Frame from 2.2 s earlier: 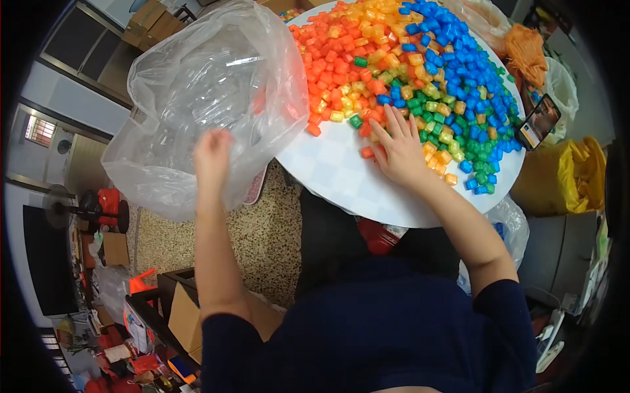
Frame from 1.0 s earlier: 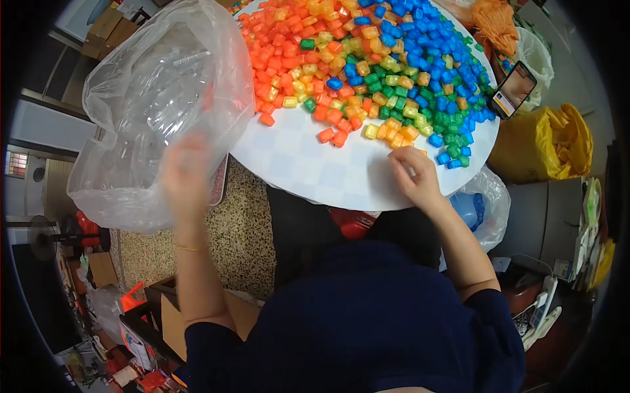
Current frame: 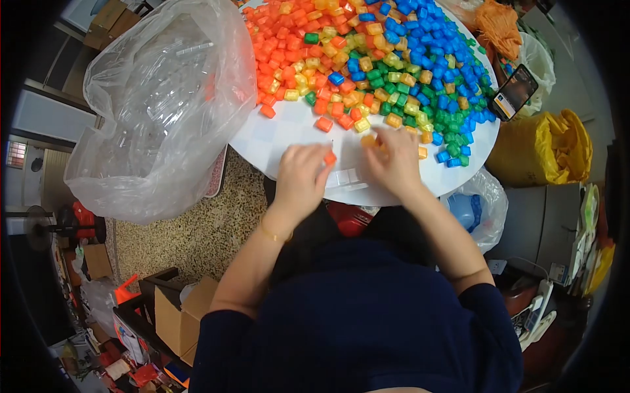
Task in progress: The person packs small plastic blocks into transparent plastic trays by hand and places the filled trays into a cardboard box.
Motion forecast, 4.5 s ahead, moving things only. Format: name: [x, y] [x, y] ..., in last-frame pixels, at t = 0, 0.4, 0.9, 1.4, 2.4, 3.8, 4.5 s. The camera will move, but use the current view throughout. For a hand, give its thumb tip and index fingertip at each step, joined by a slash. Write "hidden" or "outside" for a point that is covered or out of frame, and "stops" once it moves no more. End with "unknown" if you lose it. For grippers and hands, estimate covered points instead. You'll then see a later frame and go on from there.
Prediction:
clear plastic tray: [342, 178] [347, 173] [353, 164] [355, 166] [272, 152] stops
red plastic block: [330, 158] hidden hidden hidden hidden hidden [254, 170]
orange plastic block: [369, 141] [344, 171] hidden hidden hidden hidden [262, 162]
yellow plastic block: [361, 125] [362, 122] [353, 165] hidden hidden hidden [269, 153]
green plastic block: hidden hidden hidden [363, 163] [281, 146] hidden [277, 145]
left hand: [330, 165]/[328, 148] [348, 193]/[348, 166] [353, 182]/[354, 160] [352, 180]/[361, 156] [286, 159]/[281, 137] [299, 155]/[301, 143] [341, 171]/[334, 152]
right hand: [368, 150]/[370, 137] [362, 128]/[365, 114] [379, 113]/[387, 100] [382, 174]/[385, 172] [336, 124]/[328, 116] [408, 135]/[412, 128] [383, 120]/[385, 114]

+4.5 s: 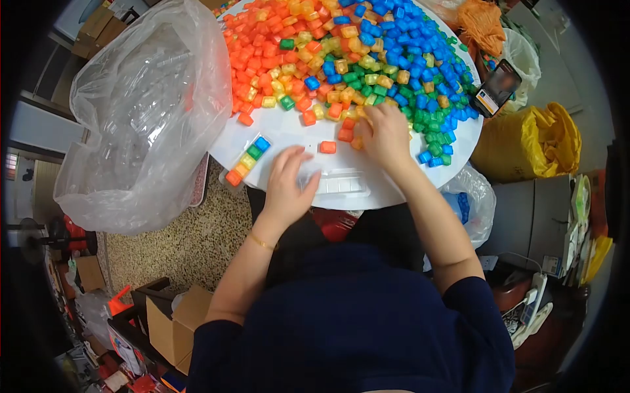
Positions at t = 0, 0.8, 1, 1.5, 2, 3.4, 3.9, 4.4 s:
clear plastic tray: [335, 184] [337, 186] [338, 184] [325, 181] [330, 172] [338, 177] [345, 181] [320, 180]
red plastic block: [328, 147] [314, 187] hidden hidden hidden hidden hidden hidden
orange plastic block: [357, 143] [329, 186] hidden hidden hidden hidden hidden hidden
yellow plastic block: hidden hidden hidden [338, 124] [329, 171] hidden hidden [319, 182]
green plastic block: hidden hidden hidden hidden hidden [339, 173] [348, 182] [329, 174]
blue plastic block: hidden hidden hidden hidden [424, 157] [424, 157] [412, 161] [339, 167]
left hand: [318, 176]/[311, 157] [319, 202]/[314, 180] [333, 200]/[340, 173] [326, 195]/[319, 168] [328, 189]/[319, 156] [338, 191]/[345, 168] [341, 196]/[351, 174] [322, 192]/[318, 166]
right hand: [361, 123]/[362, 116] [350, 160]/[348, 154] [351, 120]/[348, 122] [347, 123]/[345, 117] [331, 176]/[336, 162] [355, 178]/[357, 175] [405, 164]/[413, 155] [364, 186]/[369, 168]

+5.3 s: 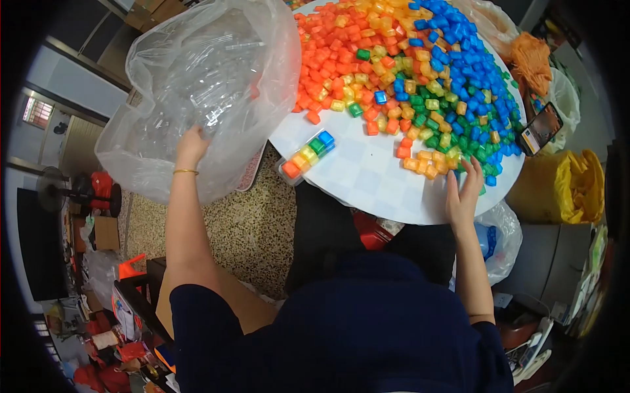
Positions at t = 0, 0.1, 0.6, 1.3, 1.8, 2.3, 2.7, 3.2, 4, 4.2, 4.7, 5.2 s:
red plastic block: hidden hidden hidden hidden hidden [406, 153] [406, 153] [405, 153] [391, 196] [391, 197] [391, 200] [391, 202]
left hand: [208, 140]/[203, 131] [209, 141]/[209, 133] [178, 126]/[175, 116] [175, 147]/[175, 147] [179, 145]/[179, 145] [137, 127]/[132, 125] [401, 201]/[408, 169] [395, 164]/[401, 151] [395, 206]/[399, 192] [398, 213]/[402, 200] [401, 213]/[404, 191] [395, 216]/[404, 188]
right hand: [451, 175]/[464, 161] [446, 172]/[457, 159] [453, 174]/[456, 169] [434, 185]/[437, 181] [435, 185]/[437, 182] [441, 183]/[441, 182] [413, 191]/[421, 171] [427, 163]/[421, 153] [462, 174]/[467, 164] [458, 162]/[460, 155] [416, 208]/[419, 197] [417, 218]/[417, 192]

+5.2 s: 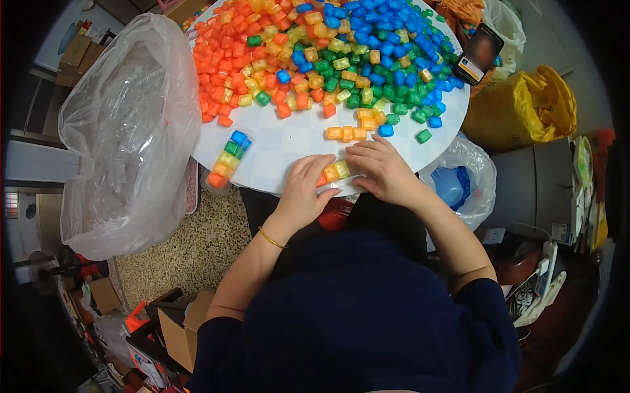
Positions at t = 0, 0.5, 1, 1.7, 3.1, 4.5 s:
clear plastic tray: [343, 170] [341, 171] [347, 170] [355, 160] [224, 158] [219, 160]
clear plastic tray: hidden hidden hidden [280, 156] [287, 148] [323, 157]
red plastic block: [322, 179] [319, 181] [324, 176] hidden hidden [207, 181]
orange plastic block: [331, 173] [330, 175] [337, 173] hidden hidden [213, 171]
yellow plastic block: [342, 169] [340, 170] [350, 169] [351, 163] [224, 159] [219, 160]
green plastic block: hidden hidden hidden [394, 128] [227, 149] [226, 150]
blue plastic block: [386, 131] [386, 131] [386, 131] [386, 131] [236, 137] [232, 140]
left hand: [335, 191]/[332, 160] [337, 188]/[332, 162] [328, 185]/[318, 159] [355, 179]/[361, 158] [239, 167]/[210, 136] [328, 163]/[324, 155]
right hand: [360, 185]/[349, 160] [358, 180]/[357, 169] [364, 177]/[362, 171] [391, 140]/[393, 132] [304, 163]/[293, 156] [354, 103]/[346, 91]

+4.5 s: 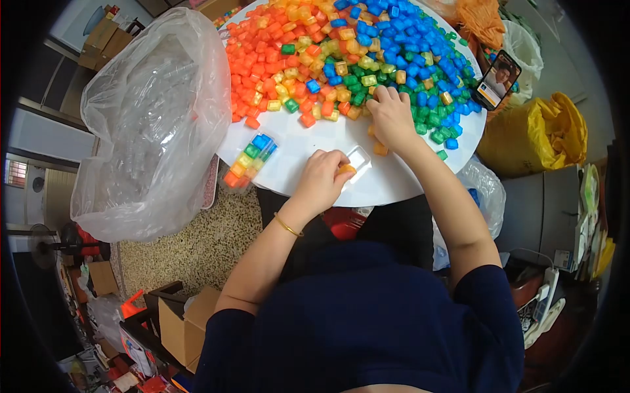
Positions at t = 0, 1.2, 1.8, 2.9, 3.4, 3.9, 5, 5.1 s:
clear plastic tray: [345, 168] [349, 174] [351, 174] [241, 155] [255, 150] [199, 369] hidden hidden
orange plastic block: [345, 169] hidden hidden [237, 164] hidden hidden hidden hidden
yellow plastic block: hidden [349, 175] [344, 172] [240, 155] [255, 152] hidden hidden hidden
green plastic block: hidden [354, 160] [358, 171] [247, 145] [258, 142] [195, 366] hidden hidden
blue plastic block: hidden hidden hidden [253, 136] [266, 132] [190, 361] hidden hidden
left hand: [349, 174]/[346, 166] [349, 186]/[347, 153] [349, 186]/[358, 158] [253, 161]/[231, 136] [256, 169]/[246, 153] [207, 366]/[198, 369] [244, 343]/[247, 343] [240, 346]/[243, 345]
right hand: [377, 119]/[371, 107] [358, 171]/[359, 159] [382, 158]/[385, 155] [377, 166]/[376, 159] [365, 177]/[365, 175] [300, 184]/[302, 183] [302, 198]/[301, 198] [301, 202]/[297, 201]

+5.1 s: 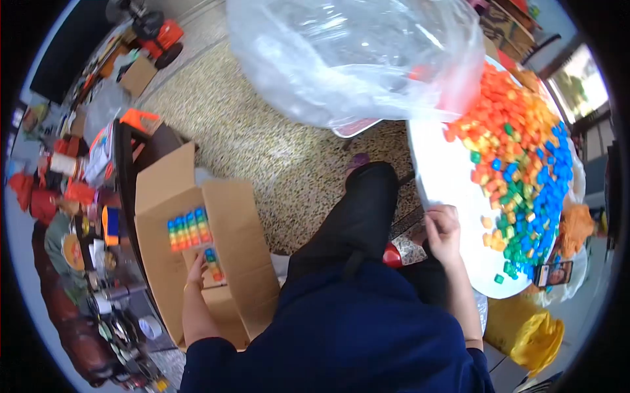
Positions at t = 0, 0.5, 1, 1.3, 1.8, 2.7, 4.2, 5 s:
clear plastic tray: hidden hidden [356, 32] [385, 88] [426, 234] [417, 233] [420, 215] [407, 152]
green plastic block: hidden hidden hidden hidden hidden hidden [423, 217] [415, 154]
blue plastic block: hidden hidden hidden hidden hidden hidden [451, 215] [423, 152]
left hand: [200, 251]/[198, 251] [348, 65]/[343, 53] [371, 49]/[351, 28] [338, 33]/[319, 13] [458, 235]/[467, 232] [451, 225]/[455, 221] [448, 230]/[464, 224] [440, 164]/[454, 150]
right hand: [429, 219]/[429, 217] [428, 224]/[429, 217] [550, 326]/[562, 311] [520, 283]/[525, 274] [496, 227]/[498, 222] [460, 241]/[468, 237] [481, 234]/[485, 231] [484, 228]/[509, 226]

